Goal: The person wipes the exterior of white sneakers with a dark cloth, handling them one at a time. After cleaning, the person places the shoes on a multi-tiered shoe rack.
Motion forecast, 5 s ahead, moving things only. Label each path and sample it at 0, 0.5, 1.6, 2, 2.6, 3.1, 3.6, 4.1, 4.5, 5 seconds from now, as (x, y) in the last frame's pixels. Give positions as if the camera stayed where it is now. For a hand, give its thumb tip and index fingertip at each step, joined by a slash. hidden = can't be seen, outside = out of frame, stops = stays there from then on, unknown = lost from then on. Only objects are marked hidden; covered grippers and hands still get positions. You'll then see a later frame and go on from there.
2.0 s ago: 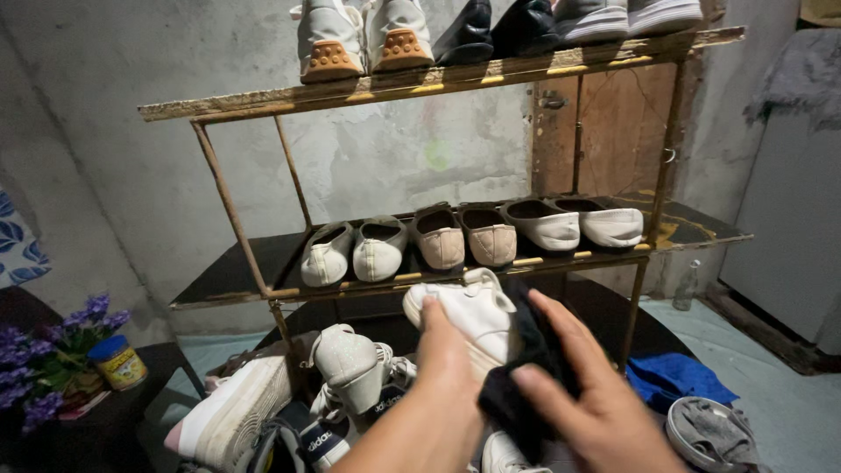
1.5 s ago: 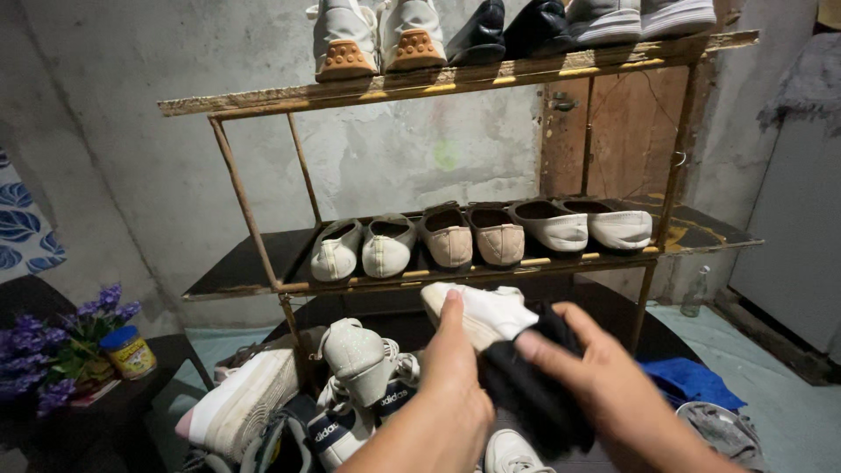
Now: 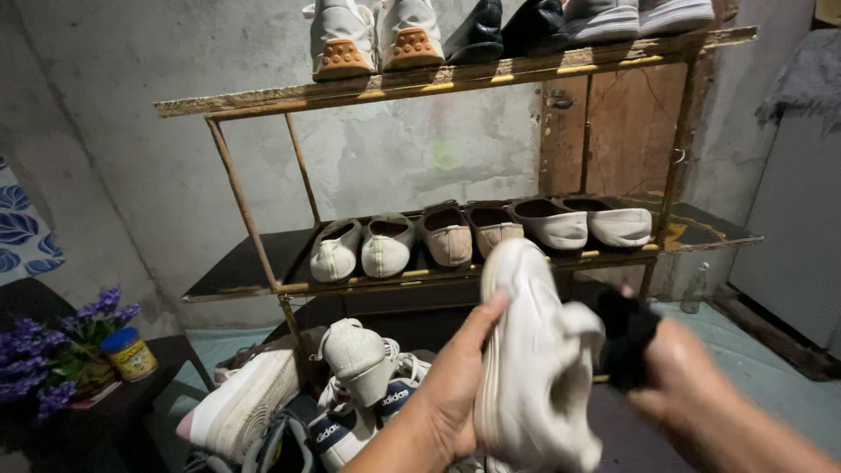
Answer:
white strap sneaker with black star: (536, 357) (590, 399) (597, 384) (623, 420) (679, 399) (703, 405) (678, 432) (619, 405) (542, 364) (518, 351)
black cloth: (624, 338) (576, 301) (621, 314) (604, 336) (674, 308) (672, 297) (653, 332) (608, 317) (582, 334) (556, 300)
left hand: (503, 293)/(550, 310) (571, 349)/(567, 337) (583, 347)/(599, 332) (605, 376)/(600, 379) (639, 337)/(691, 363) (664, 347)/(711, 368) (630, 367)/(663, 380) (581, 356)/(621, 372) (506, 326)/(559, 349) (484, 309)/(538, 327)
right hand: (626, 285)/(600, 287) (551, 273)/(549, 301) (591, 296)/(563, 316) (591, 301)/(585, 306) (671, 313)/(646, 309) (679, 302)/(654, 311) (655, 341)/(622, 288) (602, 320)/(583, 312) (577, 351)/(568, 321) (538, 287)/(525, 280)

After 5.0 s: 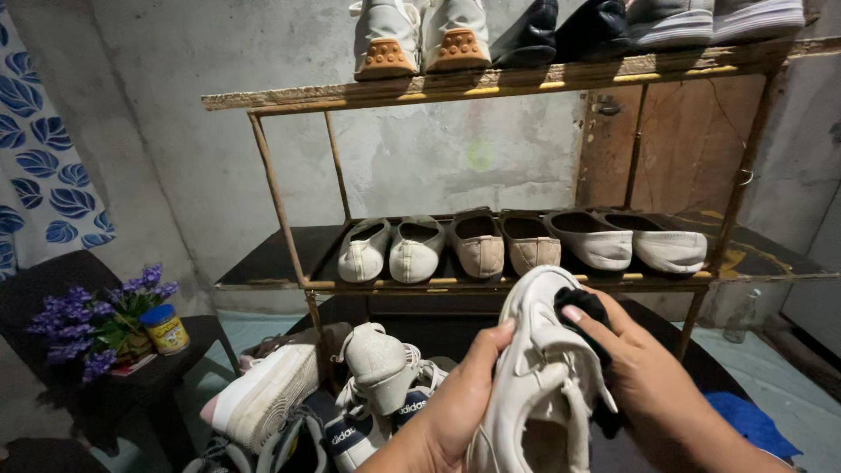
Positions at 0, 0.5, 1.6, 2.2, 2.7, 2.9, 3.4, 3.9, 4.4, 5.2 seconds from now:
white strap sneaker with black star: (541, 374) (539, 381) (449, 315) (457, 289) (482, 333) (482, 310) (315, 191) (264, 49) (306, 41) (311, 51)
black cloth: (587, 322) (565, 313) (494, 376) (514, 380) (549, 391) (532, 360) (427, 286) (412, 320) (415, 327) (521, 388)
left hand: (508, 327)/(566, 351) (495, 327)/(543, 347) (409, 312)/(472, 321) (391, 276)/(441, 279) (445, 280)/(417, 276) (438, 288)/(423, 259) (307, 238)/(260, 190) (265, 61)/(218, 28) (314, 47)/(263, 11) (377, 273)/(377, 259)
right hand: (569, 307)/(555, 297) (567, 335)/(551, 338) (483, 357)/(512, 322) (532, 343)/(528, 316) (511, 324)/(495, 324) (500, 295)/(486, 305) (412, 245)/(408, 251) (401, 292)/(412, 290) (407, 305)/(412, 303) (510, 353)/(534, 354)

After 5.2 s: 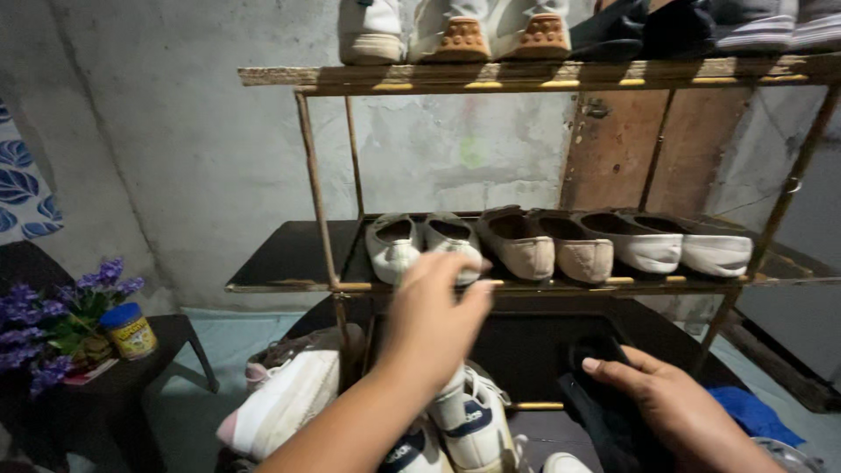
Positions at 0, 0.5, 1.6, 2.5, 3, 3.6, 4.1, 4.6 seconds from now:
black cloth: (602, 401) (619, 423) (777, 382) (680, 329) (688, 340) (626, 385) (560, 377) (595, 391)
white sneaker with black star and side label: (565, 464) (565, 464) (590, 392) (639, 430) (644, 435) (579, 430) (557, 434) (579, 445)
left hand: (486, 286)/(477, 269) (477, 383)/(460, 349) (623, 334)/(648, 366) (633, 355)/(666, 384) (656, 352)/(691, 389) (588, 389)/(595, 413) (528, 400)/(555, 426) (528, 421)/(558, 448)
right hand: (595, 365)/(605, 363) (610, 405)/(612, 388) (712, 325)/(707, 353) (682, 335)/(650, 302) (688, 343)/(693, 310) (613, 350)/(620, 346) (555, 356)/(529, 318) (571, 351)/(549, 338)

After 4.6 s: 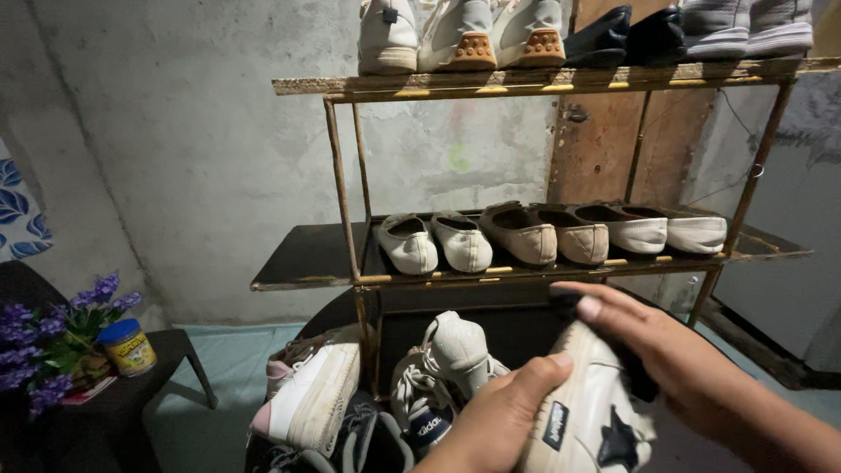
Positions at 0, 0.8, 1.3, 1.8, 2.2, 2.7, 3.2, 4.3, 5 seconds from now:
black cloth: (607, 339) (651, 315) (678, 295) (709, 306) (682, 338) (694, 312) (743, 335) hidden (755, 433)
white sneaker with black star and side label: (587, 407) (697, 406) (754, 379) (734, 389) (753, 421) (767, 404) (741, 408) (737, 409) (755, 409)
left hand: (557, 361)/(580, 388) (663, 360)/(674, 388) (708, 350)/(735, 381) (703, 350)/(704, 380) (724, 359)/(722, 385) (734, 361)/(737, 390) (706, 352)/(716, 382) (706, 370)/(709, 394) (731, 372)/(719, 399)
right hand: (585, 306)/(562, 301) (679, 311)/(645, 302) (714, 294)/(687, 300) (726, 282)/(684, 287) (728, 316)/(674, 304) (746, 316)/(687, 304) (771, 317)/(694, 294) (743, 447)/(738, 419) (766, 445)/(746, 431)

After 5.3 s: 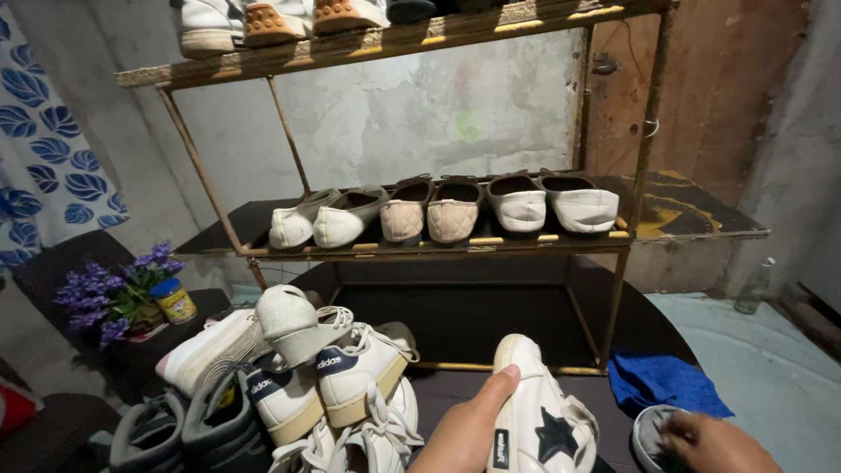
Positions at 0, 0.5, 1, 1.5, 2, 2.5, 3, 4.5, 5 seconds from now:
black cloth: (673, 443) (626, 414) (556, 372) (545, 321) (563, 434) (543, 311) (535, 307) (546, 306) (549, 321)
white sneaker with black star and side label: (539, 413) (509, 411) (533, 414) (553, 403) (536, 426) (532, 387) (523, 396) (521, 403) (509, 408)
left hand: (507, 368)/(518, 397) (469, 364)/(473, 413) (505, 367)/(518, 397) (516, 358)/(528, 390) (529, 368)/(532, 399) (475, 339)/(528, 348) (474, 337)/(523, 341) (486, 343)/(536, 370) (470, 347)/(490, 387)
right hand: (664, 451)/(664, 441) (579, 439)/(578, 433) (527, 329)/(534, 352) (548, 302)/(522, 304) (503, 350)/(490, 340) (562, 304)/(526, 305) (571, 305)/(540, 312) (545, 309)/(529, 330) (563, 290)/(554, 260)

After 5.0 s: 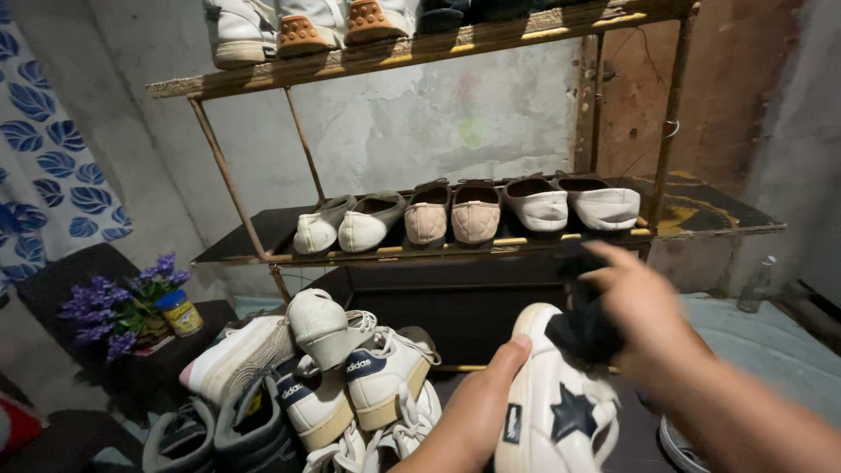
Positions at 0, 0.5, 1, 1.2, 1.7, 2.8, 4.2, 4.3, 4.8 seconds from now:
black cloth: (585, 315) (569, 327) (552, 339) (558, 335) (414, 299) (388, 357) (494, 385) (501, 387) (499, 393)
white sneaker with black star and side label: (559, 398) (526, 392) (512, 379) (493, 369) (400, 329) (413, 284) (444, 310) (446, 311) (445, 320)
left hand: (518, 341)/(534, 380) (497, 335)/(510, 377) (478, 328)/(493, 371) (450, 307)/(480, 350) (386, 267)/(412, 305) (395, 246)/(419, 265) (410, 257)/(463, 277) (414, 257)/(464, 282) (404, 265)/(455, 275)
right hand: (598, 285)/(586, 257) (519, 288)/(509, 301) (536, 284)/(526, 313) (573, 299)/(541, 315) (408, 277)/(427, 257) (390, 341)/(397, 313) (477, 334)/(497, 340) (486, 319)/(493, 345) (482, 313)/(489, 332)

